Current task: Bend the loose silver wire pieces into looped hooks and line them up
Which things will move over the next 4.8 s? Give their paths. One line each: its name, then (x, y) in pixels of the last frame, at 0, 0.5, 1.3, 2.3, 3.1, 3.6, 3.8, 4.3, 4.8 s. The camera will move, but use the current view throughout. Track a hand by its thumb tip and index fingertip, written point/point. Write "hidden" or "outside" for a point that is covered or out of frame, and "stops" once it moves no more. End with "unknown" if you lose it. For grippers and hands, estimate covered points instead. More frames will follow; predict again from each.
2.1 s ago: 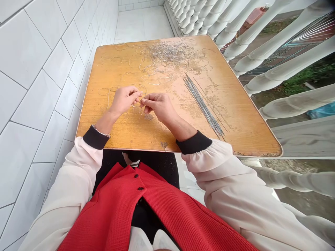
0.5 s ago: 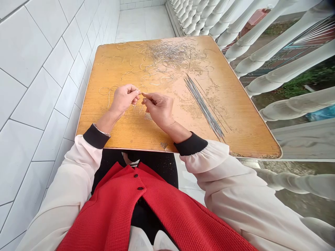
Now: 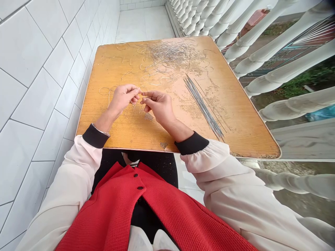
left hand: (140, 88)/(140, 94) (139, 85)/(138, 91) (139, 89)/(139, 94) (141, 94)/(141, 98) (144, 95)/(142, 98) (147, 95)/(143, 102) (145, 91)/(141, 98) (139, 88)/(139, 92) (142, 88)/(139, 93)
right hand: (138, 99)/(139, 97) (140, 95)/(143, 97) (142, 89)/(143, 96) (146, 93)/(144, 96) (146, 89)/(149, 96) (146, 86)/(149, 94) (149, 81)/(149, 89) (133, 100)/(139, 106) (136, 102)/(138, 105)

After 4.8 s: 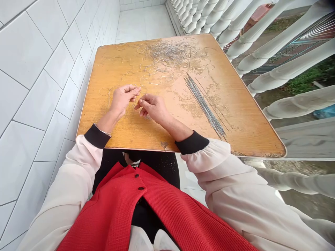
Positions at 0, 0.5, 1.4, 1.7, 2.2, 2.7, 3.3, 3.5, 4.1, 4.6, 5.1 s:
thin silver wire piece: (138, 97) (135, 95) (130, 97) (126, 94) (164, 89) (160, 85) (157, 99) (157, 101) (159, 98) (156, 100) (158, 97)
left hand: (142, 88)/(138, 93) (134, 85)/(133, 91) (130, 86)/(128, 91) (121, 80)/(119, 86) (158, 92)/(157, 89) (149, 86)/(151, 82) (153, 120)/(155, 119) (148, 114)/(153, 115) (152, 117)/(156, 110) (150, 115)/(151, 106) (145, 106)/(147, 99)
right hand: (136, 102)/(138, 105) (140, 102)/(134, 95) (140, 108)/(132, 103) (142, 107)/(138, 105) (168, 84)/(164, 85) (166, 94)/(161, 94) (162, 94)/(155, 95) (163, 89)/(158, 88) (155, 95)/(151, 94) (155, 90)/(152, 92) (168, 76)/(162, 79)

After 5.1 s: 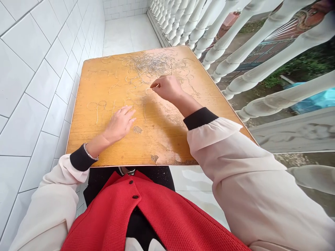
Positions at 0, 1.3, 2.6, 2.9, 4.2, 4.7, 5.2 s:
thin silver wire piece: hidden hidden (160, 58) (172, 60) (198, 72) (202, 70) (174, 92)
left hand: (133, 119)/(135, 112) (127, 120)/(130, 115) (128, 123)/(131, 118) (127, 123)/(130, 118) (126, 123)/(129, 120) (126, 122)/(128, 120) (126, 105)/(126, 99)

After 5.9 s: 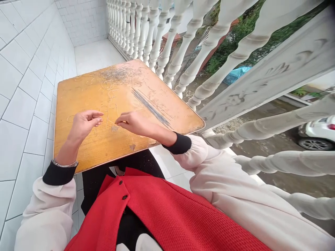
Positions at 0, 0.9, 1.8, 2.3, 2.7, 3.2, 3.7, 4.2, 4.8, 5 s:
thin silver wire piece: (113, 125) (125, 131) (123, 133) (131, 131) (122, 134) (119, 129) (115, 124) (114, 125) (113, 126) (111, 122)
left hand: (103, 120)/(103, 115) (100, 117)/(103, 112) (102, 114)/(104, 109) (114, 115)/(117, 115) (107, 115)/(111, 117) (108, 115)/(110, 117) (109, 112)/(113, 116) (106, 114)/(108, 118) (106, 118)/(108, 121) (103, 118)/(107, 119)
right hand: (118, 123)/(116, 127) (122, 134)/(120, 128) (116, 128)/(118, 128) (122, 127)/(126, 127) (112, 117)/(114, 121) (112, 115)/(115, 119) (110, 108)/(115, 114) (108, 114)/(113, 118) (108, 107)/(111, 113) (106, 110)/(109, 112)

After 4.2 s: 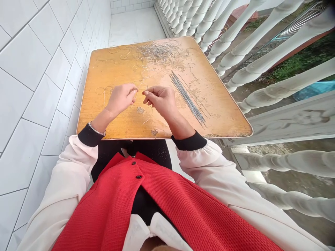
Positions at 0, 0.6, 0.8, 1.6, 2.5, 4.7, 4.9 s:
thin silver wire piece: (141, 105) (141, 105) (140, 101) (137, 95) (139, 91) (137, 108) (141, 114)
left hand: (137, 90)/(138, 95) (136, 95)/(137, 99) (132, 94)/(136, 96) (130, 96)/(132, 99) (129, 96)/(132, 99) unknown
right hand: (140, 90)/(143, 97) (143, 82)/(143, 91) (140, 85)/(141, 89) (140, 95)/(136, 99) (144, 91)/(141, 95) (136, 100)/(134, 106) (138, 95)/(136, 103)

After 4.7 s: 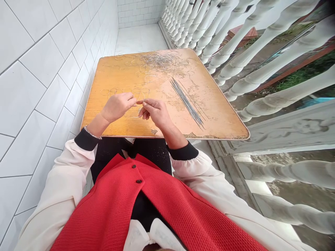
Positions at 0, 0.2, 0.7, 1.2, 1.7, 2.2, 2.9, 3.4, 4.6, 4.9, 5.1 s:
thin silver wire piece: (139, 108) (142, 114) (144, 117) (140, 111) (136, 113) (135, 107) (136, 108) (135, 110) (136, 115) stops
right hand: (138, 100)/(137, 106) (140, 95)/(139, 103) (141, 98)/(142, 102) (139, 94)/(139, 100) (134, 105)/(135, 109) (138, 98)/(137, 104) (136, 103)/(136, 111) (136, 101)/(138, 111) (137, 100)/(137, 105) (137, 102)/(136, 106) (135, 106)/(135, 112)

